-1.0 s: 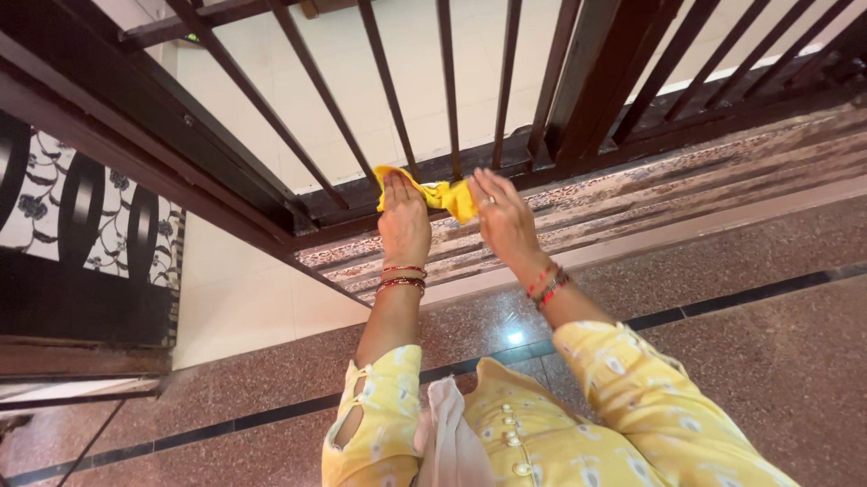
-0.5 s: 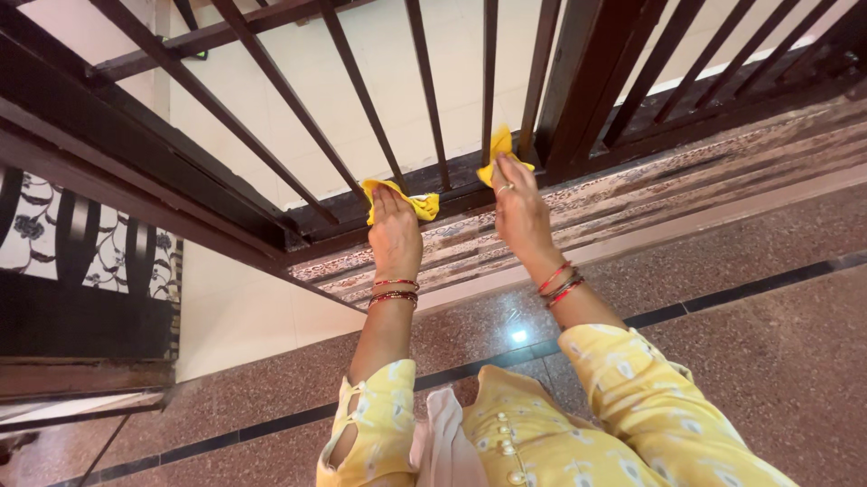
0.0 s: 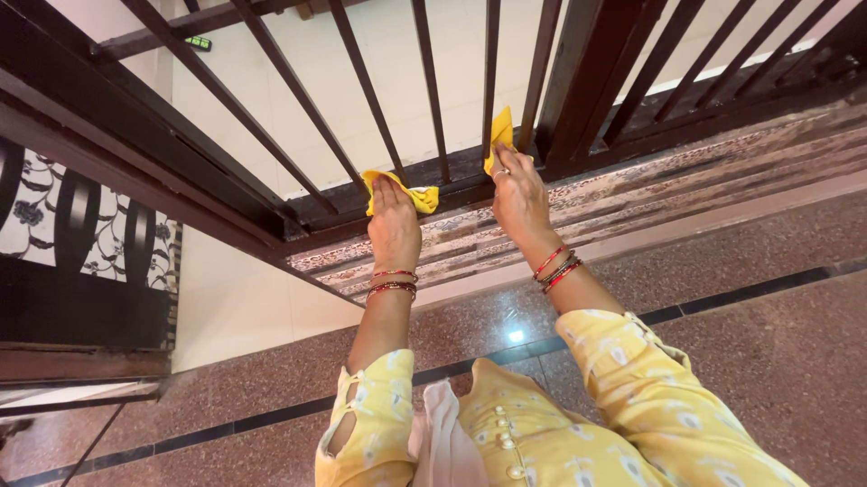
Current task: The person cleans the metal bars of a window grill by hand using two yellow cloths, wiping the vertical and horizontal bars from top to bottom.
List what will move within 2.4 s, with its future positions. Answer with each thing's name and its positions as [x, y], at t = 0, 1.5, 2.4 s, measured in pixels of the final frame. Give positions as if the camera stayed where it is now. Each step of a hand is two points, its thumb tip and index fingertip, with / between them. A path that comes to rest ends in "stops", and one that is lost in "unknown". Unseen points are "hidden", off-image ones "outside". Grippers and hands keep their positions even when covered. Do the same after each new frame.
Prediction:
yellow cloth: [500, 138] [503, 153] [467, 154]
right hand: [506, 180]/[494, 151] [504, 194]/[494, 168] [476, 196]/[462, 168]

